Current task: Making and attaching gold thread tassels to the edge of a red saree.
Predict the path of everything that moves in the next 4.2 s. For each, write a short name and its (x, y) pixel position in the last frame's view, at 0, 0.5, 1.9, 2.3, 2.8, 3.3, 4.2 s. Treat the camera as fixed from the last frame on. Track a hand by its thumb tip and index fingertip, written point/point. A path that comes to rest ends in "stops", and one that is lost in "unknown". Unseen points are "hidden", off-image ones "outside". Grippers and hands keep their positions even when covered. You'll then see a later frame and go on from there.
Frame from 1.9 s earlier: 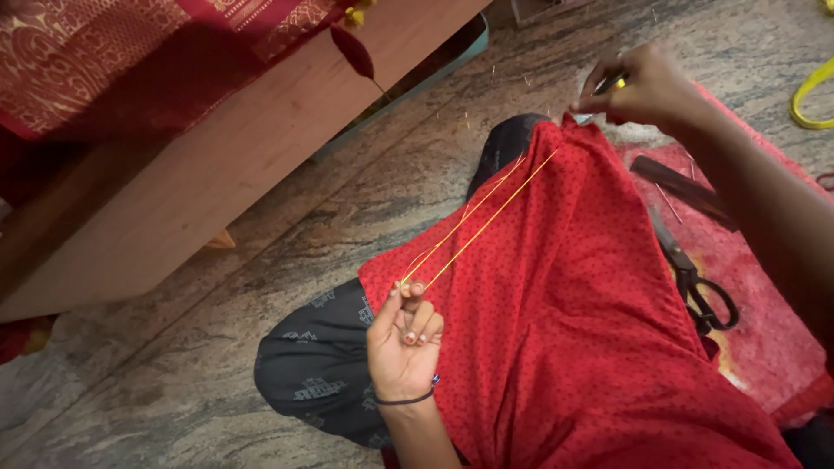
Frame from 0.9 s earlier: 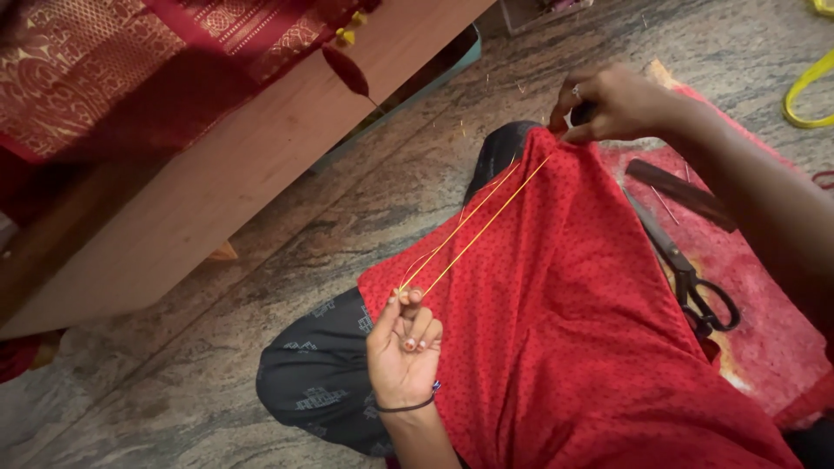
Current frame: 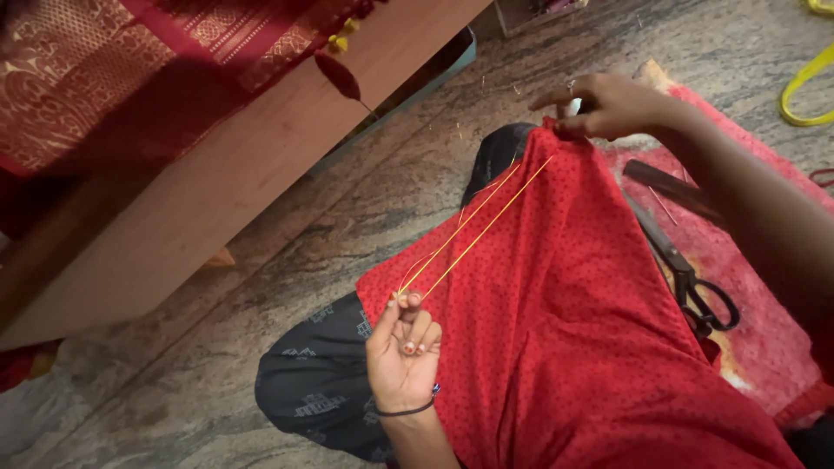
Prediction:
spool of gold thread: (581, 107) (599, 97) (588, 131) (594, 73) hidden hidden hidden
looped bundle of gold thread: (467, 231) (468, 228) (465, 226) (467, 226) (463, 225) (486, 234) (464, 232)
left hand: (391, 302)/(399, 304) (390, 303)/(397, 305) (389, 300)/(393, 300) (389, 299)/(396, 299) (385, 301)/(390, 298) (410, 314)/(424, 316) (385, 305)/(393, 307)
right hand: (562, 129)/(542, 114) (581, 114)/(577, 113) (548, 103)/(555, 135) (578, 92)/(573, 66) (615, 127)/(594, 115) (452, 460)/(423, 446) (570, 88)/(563, 75)

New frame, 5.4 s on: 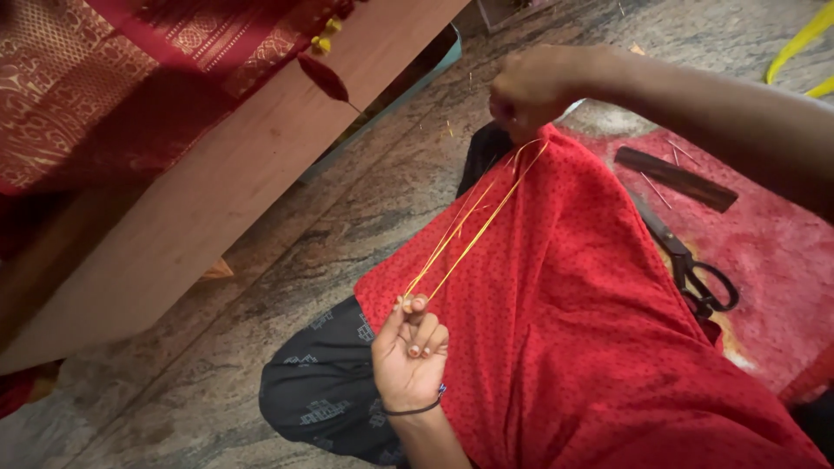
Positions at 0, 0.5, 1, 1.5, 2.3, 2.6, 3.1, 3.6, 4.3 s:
looped bundle of gold thread: (468, 228) (472, 231) (470, 229) (476, 228) (464, 233) (474, 231) (473, 239) (482, 239) (498, 206)
left hand: (394, 307)/(401, 310) (394, 307)/(403, 312) (395, 306)/(404, 306) (401, 308)/(408, 309) (386, 311)/(395, 311) (400, 313)/(407, 311) (414, 305)/(425, 308) (419, 325)/(432, 330) (394, 312)/(400, 304)
right hand: (518, 134)/(518, 127) (553, 122)/(557, 122) (562, 143)/(569, 144) (536, 36)/(543, 41) (593, 128)/(600, 126) (615, 171)/(615, 166) (538, 190)/(527, 194) (468, 67)/(444, 29) (378, 328)/(343, 323)

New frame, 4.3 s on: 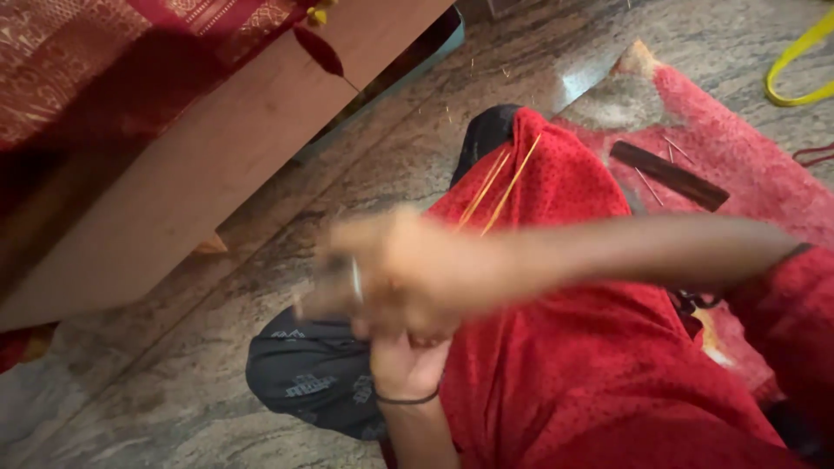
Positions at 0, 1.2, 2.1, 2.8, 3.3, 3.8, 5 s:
spool of gold thread: hidden (471, 73) (556, 114) hidden hidden (405, 232) (583, 112)
looped bundle of gold thread: (495, 193) (473, 226) (476, 230) (482, 218) (475, 230) (529, 192) (472, 231)
left hand: (388, 298)/(394, 290) (400, 303)/(411, 306) (409, 301)/(422, 302) (408, 293)/(420, 293) (406, 293)/(413, 294) (440, 310)/(454, 309) (400, 297)/(410, 300)
right hand: (374, 307)/(340, 301) (476, 45)/(450, 30) (551, 96)/(541, 82) (463, 104)/(444, 78) (552, 184)/(514, 171) (392, 283)/(359, 263) (580, 101)/(568, 89)

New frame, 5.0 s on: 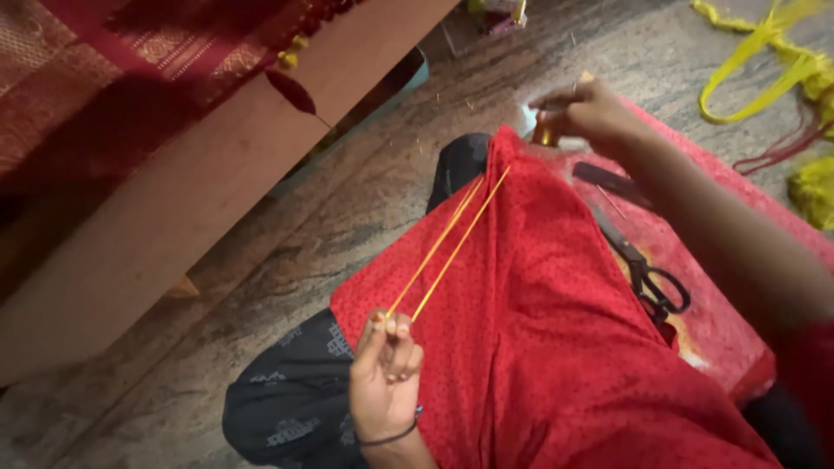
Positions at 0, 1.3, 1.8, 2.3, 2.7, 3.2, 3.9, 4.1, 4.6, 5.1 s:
spool of gold thread: (546, 129) (598, 68) (595, 127) (501, 322) hidden hidden (551, 108) (583, 91) (572, 185) (398, 384)
looped bundle of gold thread: (446, 249) (451, 231) (448, 235) (442, 245) (420, 246) (459, 251) (440, 249) (427, 243) (418, 236) (434, 230)
left hand: (377, 320)/(386, 322) (370, 306)/(380, 310) (365, 308)/(378, 314) (364, 320)/(376, 323) (342, 323)/(352, 328) (396, 332)/(411, 338) (370, 331)/(379, 331) (353, 322)/(360, 321) (343, 316)/(347, 312) (358, 311)/(369, 307)
right hand: (542, 119)/(530, 108) (579, 77)/(577, 53) (590, 136)/(564, 122) (450, 403)/(436, 388) (474, 346)/(460, 336) (361, 456)/(351, 442) (545, 106)/(542, 102) (578, 89)/(575, 87) (557, 203)/(568, 160) (427, 424)/(416, 398)

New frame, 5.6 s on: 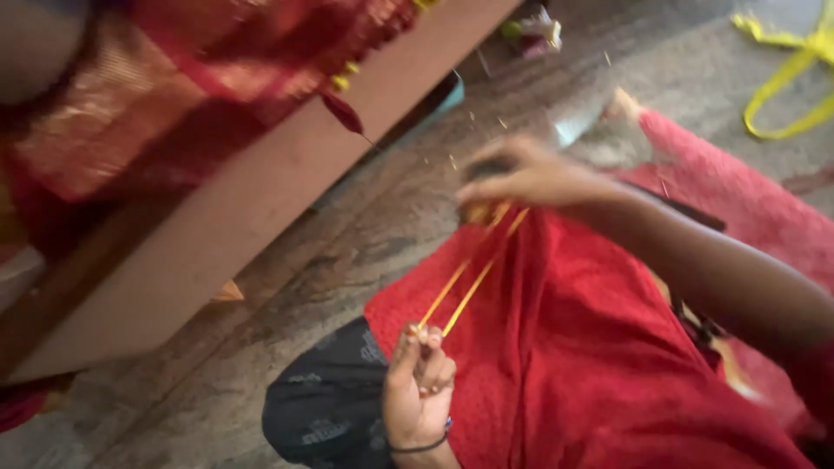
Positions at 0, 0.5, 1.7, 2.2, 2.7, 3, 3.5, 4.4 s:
spool of gold thread: (485, 190) (587, 103) (477, 399) (426, 259) (451, 278) (448, 313) (610, 210) hidden
looped bundle of gold thread: (472, 271) (466, 250) (476, 244) (518, 218) (522, 214) (516, 223) (490, 240) (464, 265)
left hand: (406, 334)/(416, 331) (392, 329)/(398, 325) (404, 322)/(414, 319) (433, 324)/(447, 326) (449, 323)/(459, 327) (448, 325)/(458, 319) (410, 302)/(427, 315) (409, 306)/(423, 319)
right hand: (468, 186)/(469, 179) (568, 126)/(583, 112) (505, 420)/(494, 408) (422, 289)/(420, 244) (450, 295)/(450, 265) (450, 329)/(448, 295) (615, 238)/(627, 216) (522, 210)/(515, 201)

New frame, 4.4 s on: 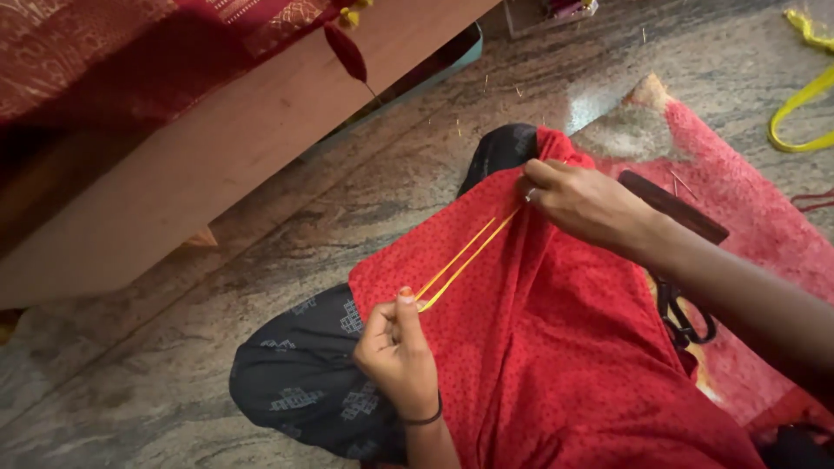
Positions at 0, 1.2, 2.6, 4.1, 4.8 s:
looped bundle of gold thread: (467, 257) (566, 206) (485, 188) (491, 177) (497, 174)
large black-handled scissors: (670, 294) (670, 294) (696, 251) (546, 267) (553, 279)
left hand: (404, 294)/(417, 309) (509, 290)/(519, 276) (410, 212)/(417, 211) (409, 188)/(414, 189) (417, 196)/(423, 197)
right hand: (536, 204)/(530, 193) (543, 309)/(528, 293) (676, 293)/(685, 286) (566, 311)/(594, 315) (604, 303)/(620, 327)

